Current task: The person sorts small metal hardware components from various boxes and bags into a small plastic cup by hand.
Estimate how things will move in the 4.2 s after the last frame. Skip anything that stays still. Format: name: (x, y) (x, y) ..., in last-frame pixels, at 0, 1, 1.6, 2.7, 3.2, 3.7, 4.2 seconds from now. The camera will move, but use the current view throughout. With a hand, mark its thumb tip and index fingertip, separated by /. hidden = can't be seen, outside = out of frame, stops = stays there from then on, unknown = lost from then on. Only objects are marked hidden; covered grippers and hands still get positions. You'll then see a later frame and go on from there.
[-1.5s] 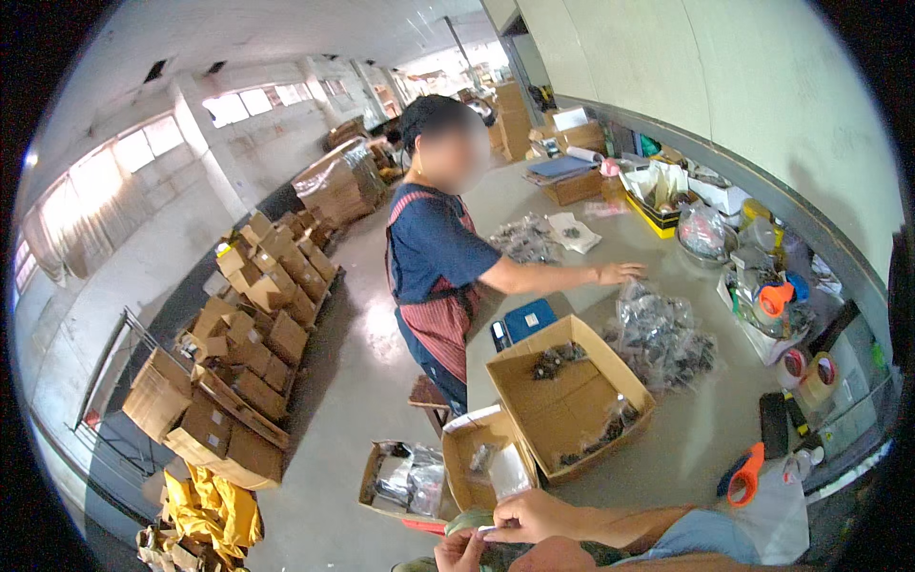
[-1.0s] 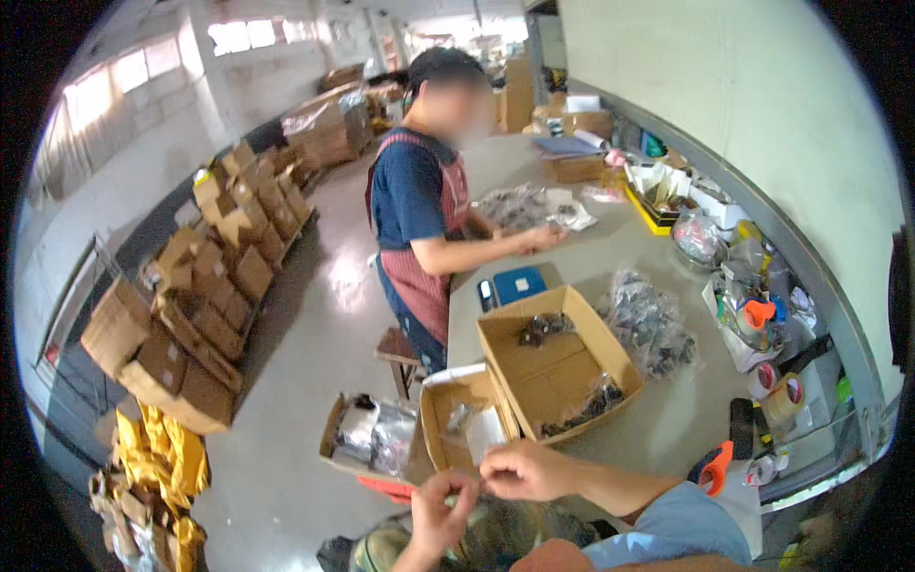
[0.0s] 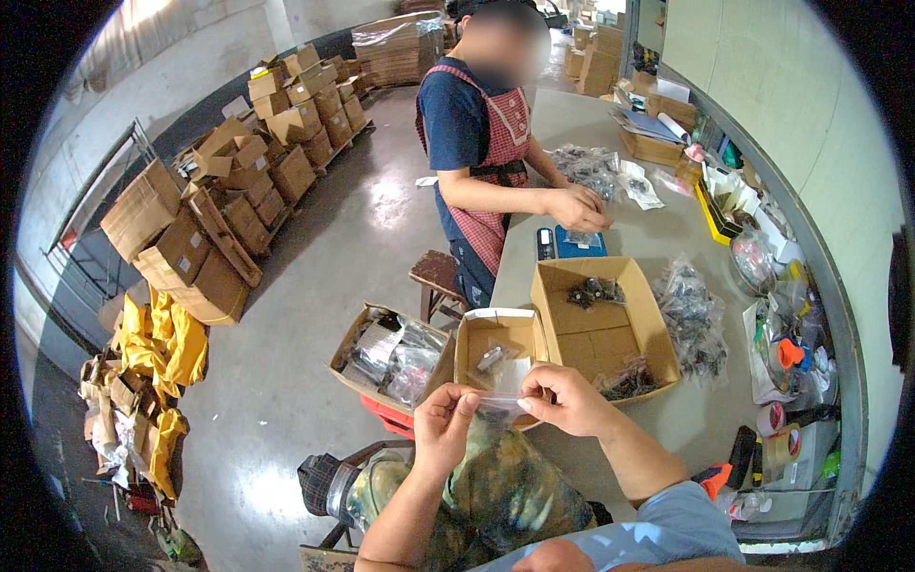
small clear zip bag: (496, 409) (494, 411) (497, 407) (509, 414) (522, 416) (556, 418) hidden
left hand: (472, 396)/(476, 396) (485, 399)/(485, 399) (492, 403)/(490, 400) (491, 398)/(493, 396) (502, 406)/(501, 409) (541, 414)/(538, 407) (475, 386)/(471, 384)
right hand: (523, 405)/(529, 399) (500, 402)/(506, 396) (501, 395)/(506, 398) (510, 401)/(514, 398) (544, 411)/(547, 403) (568, 406)/(574, 400) (699, 310)/(699, 310)

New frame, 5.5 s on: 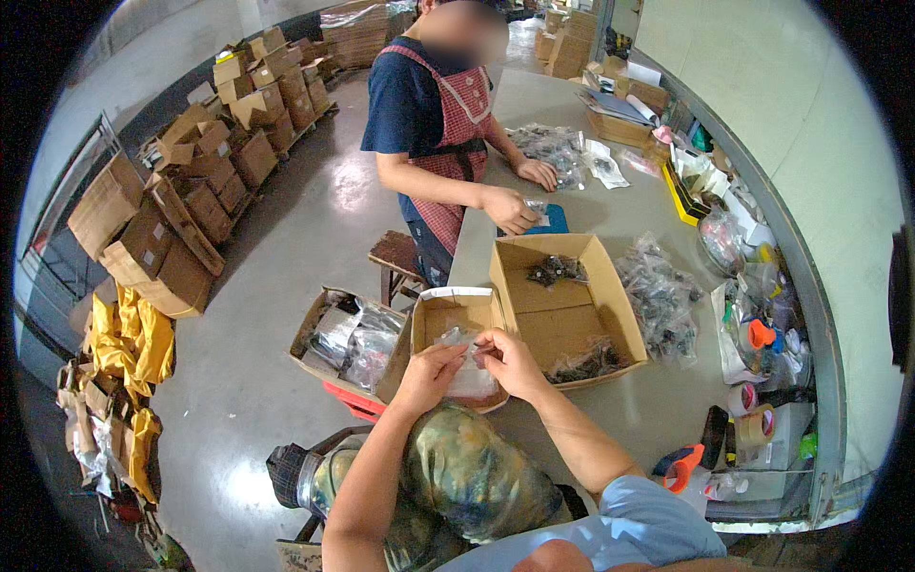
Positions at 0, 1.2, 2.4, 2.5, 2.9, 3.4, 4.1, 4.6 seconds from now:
small clear zip bag: (469, 365) (469, 403) (468, 367) (471, 370) (465, 377) (470, 393) (459, 416) (468, 367)
small packets of dark metal hardware: hidden hidden (557, 266) (557, 274) (490, 317) (490, 363) (462, 421) hidden
left hand: (460, 361)/(466, 348) (471, 400)/(470, 379) (493, 397)/(470, 344) (493, 395)/(475, 353) (490, 390)/(484, 361) (494, 401)/(499, 370) (450, 383)/(485, 361) (481, 377)/(475, 337)
right hand: (477, 358)/(478, 345) (480, 417)/(478, 399) (562, 262)/(568, 266) (555, 269)/(563, 271) (502, 314)/(505, 309) (466, 345)/(450, 325) (463, 375)/(456, 369) (477, 381)/(476, 372)

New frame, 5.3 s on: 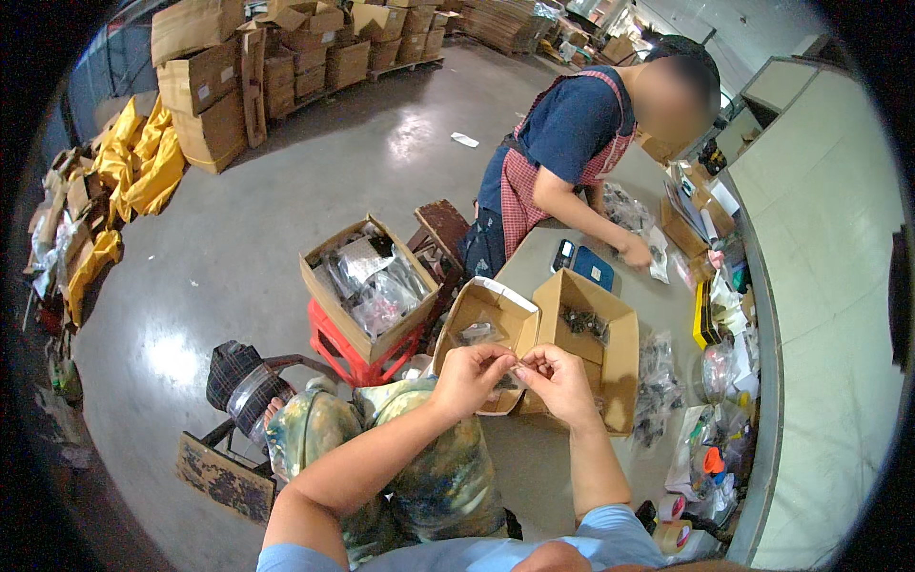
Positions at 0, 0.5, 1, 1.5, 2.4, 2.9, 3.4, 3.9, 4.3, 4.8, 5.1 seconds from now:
small clear zip bag: (508, 378) (507, 386) (611, 387) hidden hidden hidden hidden hidden hidden hidden hidden
small clear zip bag: hidden hidden hidden hidden (489, 362) (499, 365) (498, 377) (509, 400) (504, 388) (495, 384) (490, 369)
left hand: (509, 360)/(508, 359) (507, 369)/(504, 366) (499, 358)/(496, 346) (476, 338)/(470, 325) (488, 360)/(486, 339) (496, 365)/(487, 361) (502, 375)/(497, 360) (503, 409)/(525, 375) (505, 402)/(514, 372) (504, 400)/(507, 367) (498, 389)/(500, 341)
right hand: (519, 371)/(522, 365) (516, 378)/(520, 377) (643, 372)/(644, 378) (477, 382)/(475, 377) (499, 358)/(499, 348) (519, 364)/(528, 350) (510, 387)/(515, 372) (486, 441)/(494, 417) (596, 399)/(591, 392) (583, 326)/(587, 330) (577, 340)/(580, 330)

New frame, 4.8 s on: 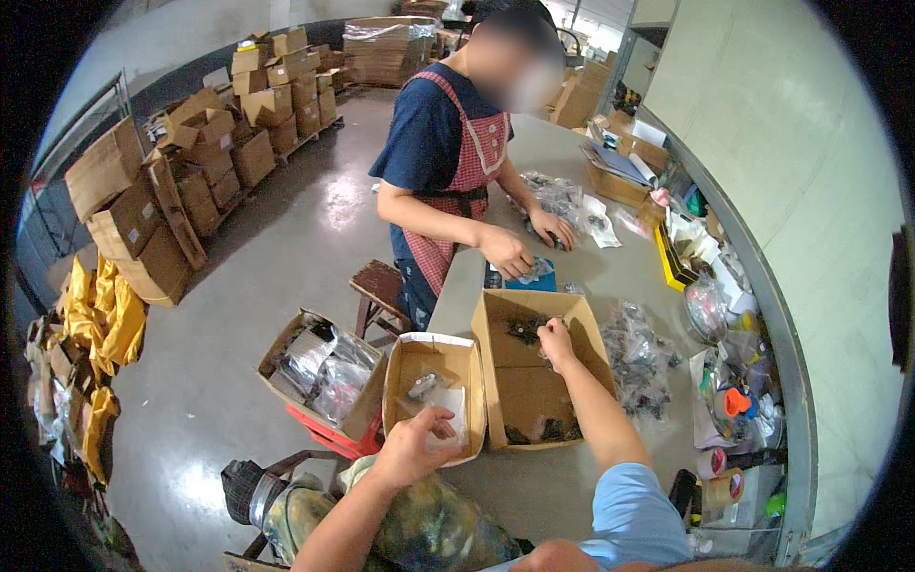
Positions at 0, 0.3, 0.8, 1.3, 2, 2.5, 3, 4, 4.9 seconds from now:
small clear zip bag: (442, 438) (433, 424) (435, 435) (437, 444) (430, 466) (441, 451) (450, 442) hidden hidden
small packets of dark metal hardware: (545, 350) (535, 343) (438, 430) (430, 430) (433, 471) hidden hidden hidden hidden
left hand: (457, 450)/(448, 418) (449, 440)/(433, 395) (457, 450)/(452, 408) (455, 460)/(458, 401) (442, 445)/(454, 392) (453, 433)/(452, 392) (449, 423)/(448, 423) (428, 412)/(425, 409) (424, 416)/(423, 393)
right hand: (540, 332)/(544, 335) (542, 347)/(542, 336) (458, 426)/(441, 421) (407, 387)/(415, 376) (441, 446)/(424, 432) (454, 440)/(451, 428) (461, 437)/(466, 434) (616, 352)/(626, 357) (439, 417)/(436, 414)

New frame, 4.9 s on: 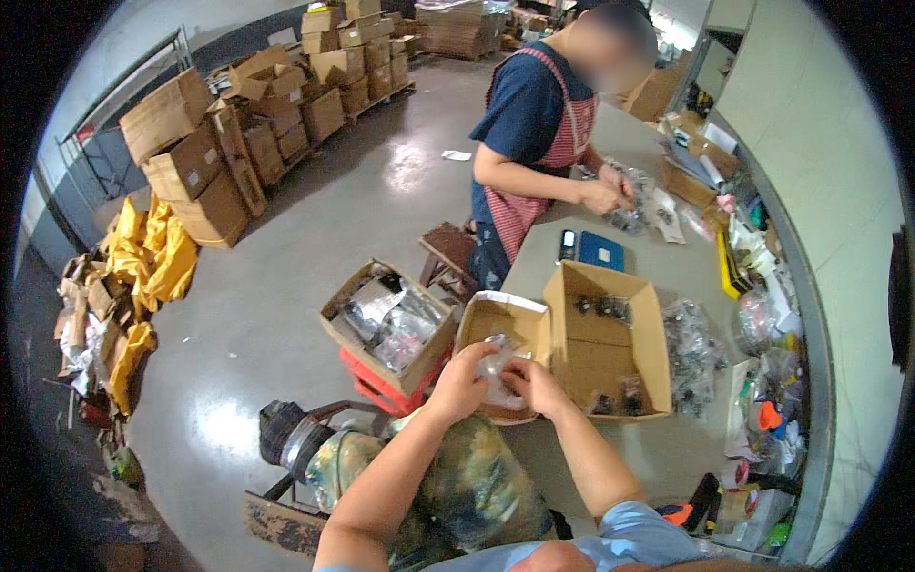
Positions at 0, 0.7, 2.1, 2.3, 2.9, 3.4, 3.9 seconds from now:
small clear zip bag: (496, 375) (508, 376) (510, 395) (502, 395) (492, 386) stops
small packets of dark metal hardware: hidden hidden (626, 388) (598, 359) (570, 314) (666, 247) (504, 389)
left hand: (493, 372)/(495, 349) (498, 373)/(492, 373) (518, 411)/(523, 368) (514, 406)/(516, 362) (511, 398)/(507, 357) (506, 398)/(504, 356) (513, 418)/(516, 377)
right hand: (503, 376)/(500, 373) (522, 384)/(529, 356) (634, 386)/(632, 386) (601, 343)/(607, 345) (575, 320)/(578, 300) (659, 248)/(677, 231) (510, 397)/(504, 373)

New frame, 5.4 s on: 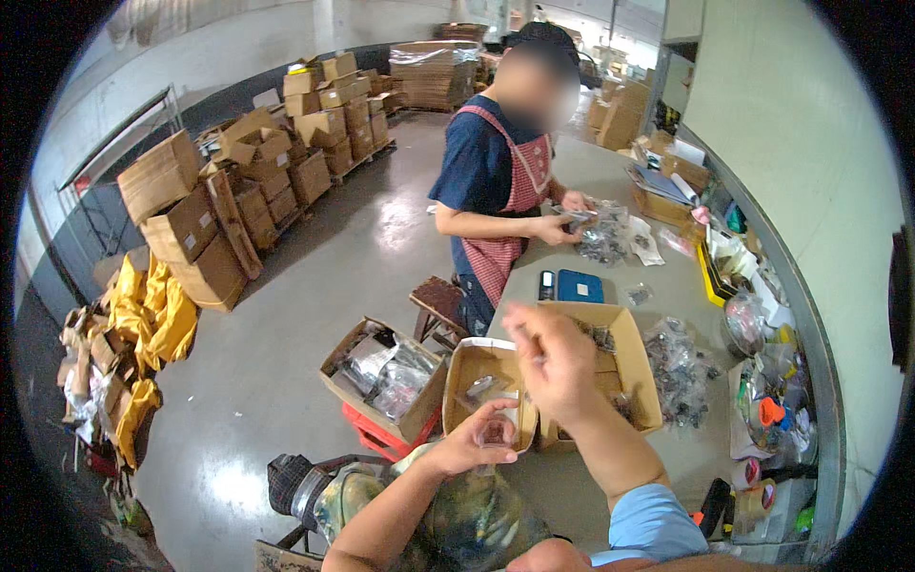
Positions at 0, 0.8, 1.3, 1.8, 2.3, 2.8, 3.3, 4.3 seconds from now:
small clear zip bag: (493, 432) (490, 459) (487, 461) (510, 421) (501, 423) (493, 430) (589, 413) hidden
left hand: (511, 461)/(515, 406) (495, 440)/(520, 406) (484, 420)/(506, 390) (501, 415)/(508, 407) (495, 414)/(492, 415) (478, 415)/(477, 420) (469, 405)/(467, 402) (442, 393)/(438, 391)
right hand: (509, 341)/(503, 326) (493, 432)/(492, 420) (496, 448)/(497, 438) (518, 419)/(522, 414) (508, 428)/(514, 418) (507, 435)/(515, 428) (610, 398)/(615, 400) (479, 434)/(486, 429)

